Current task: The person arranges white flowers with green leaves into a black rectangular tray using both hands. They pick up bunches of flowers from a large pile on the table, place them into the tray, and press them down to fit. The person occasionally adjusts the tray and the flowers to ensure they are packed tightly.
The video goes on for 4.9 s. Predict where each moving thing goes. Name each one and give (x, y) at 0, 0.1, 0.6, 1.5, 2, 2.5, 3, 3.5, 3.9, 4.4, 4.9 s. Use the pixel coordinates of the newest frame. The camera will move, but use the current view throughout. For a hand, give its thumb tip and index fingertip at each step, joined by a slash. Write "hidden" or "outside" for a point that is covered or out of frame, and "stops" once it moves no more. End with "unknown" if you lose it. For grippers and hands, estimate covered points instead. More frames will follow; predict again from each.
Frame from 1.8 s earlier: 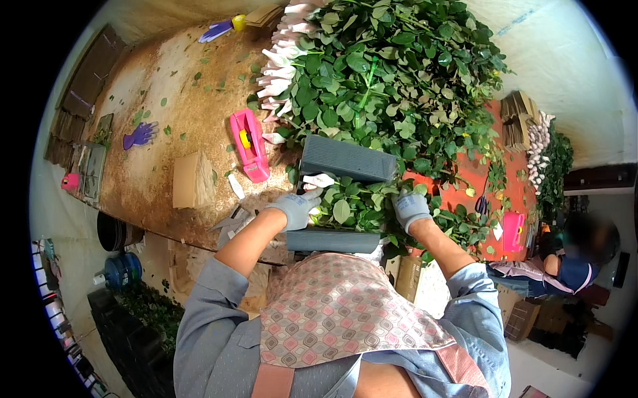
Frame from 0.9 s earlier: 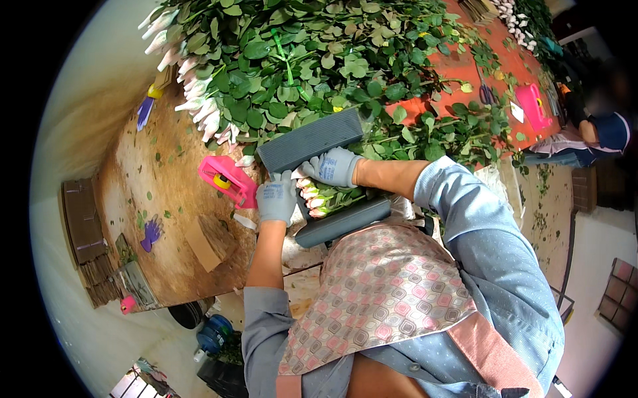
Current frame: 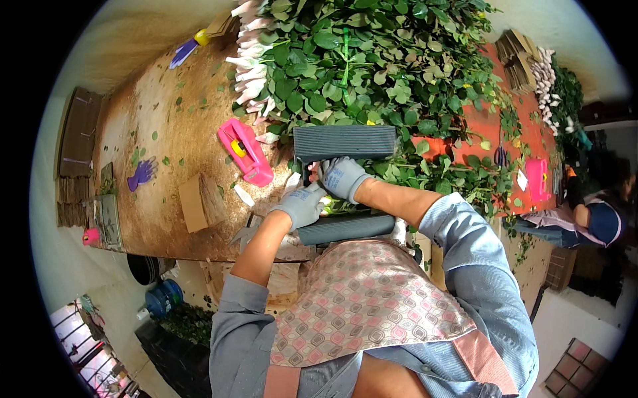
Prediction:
black corrugated sheet: hidden hidden hidden hidden hidden hidden hidden hidden hidden (349, 241) (337, 253)
green leafy stem: hidden hidden hidden (426, 172) (413, 252) (405, 258) stops
left hand: (320, 206)/(327, 190) (319, 208)/(327, 192) (315, 200)/(319, 184) (304, 183)/(310, 167) (256, 217)/(258, 201) (338, 317)/(338, 309) (341, 335)/(339, 333) (347, 336)/(347, 332) (339, 337)/(338, 333) (336, 312)/(337, 304) (323, 244)/(338, 240)
right hand: (321, 180)/(323, 167) (322, 178)/(325, 166) (325, 179)/(318, 170) (412, 173)/(416, 166) (419, 276)/(423, 275) (392, 253)/(394, 251) (359, 243)/(362, 231) (358, 210)/(360, 200) (365, 229)/(367, 221) (362, 246)/(365, 237) (348, 266)/(347, 263)

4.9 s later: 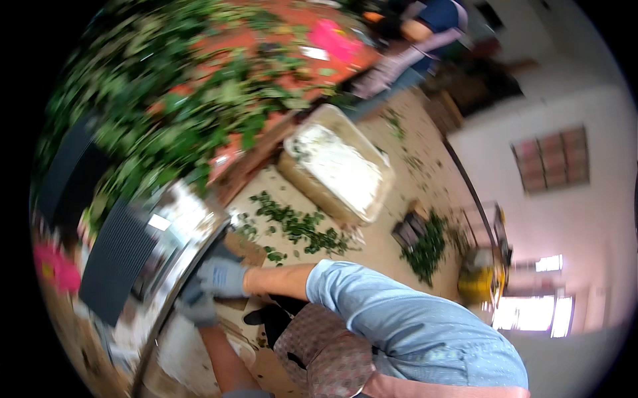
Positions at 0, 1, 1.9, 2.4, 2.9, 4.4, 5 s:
black corrugated sheet: (192, 290) (272, 277) hidden (48, 166) (47, 171) (86, 130) (89, 178)
left hand: (177, 293)/(183, 275) (276, 338)/(247, 312) unknown
right hand: (213, 292)/(210, 289) (289, 281)/(289, 270) unknown

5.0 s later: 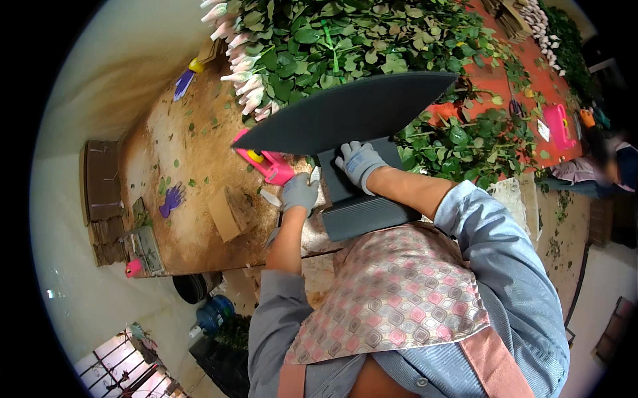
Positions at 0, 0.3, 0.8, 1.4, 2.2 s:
black corrugated sheet: (349, 121) (348, 121) (354, 115) (376, 106) (380, 117)
white foam bud sleeve: (315, 176) (289, 184) (264, 202) (299, 258) hidden
white foam bud sleeve: (270, 198) (270, 202) (270, 209) (302, 258) hidden
white foam bud sleeve: (294, 242) (294, 242) (294, 242) (303, 262) hidden
left hand: (315, 180)/(307, 179) (294, 190)/(289, 192) (270, 212)/(261, 208) (309, 268)/(303, 266) (362, 213)/(356, 209)

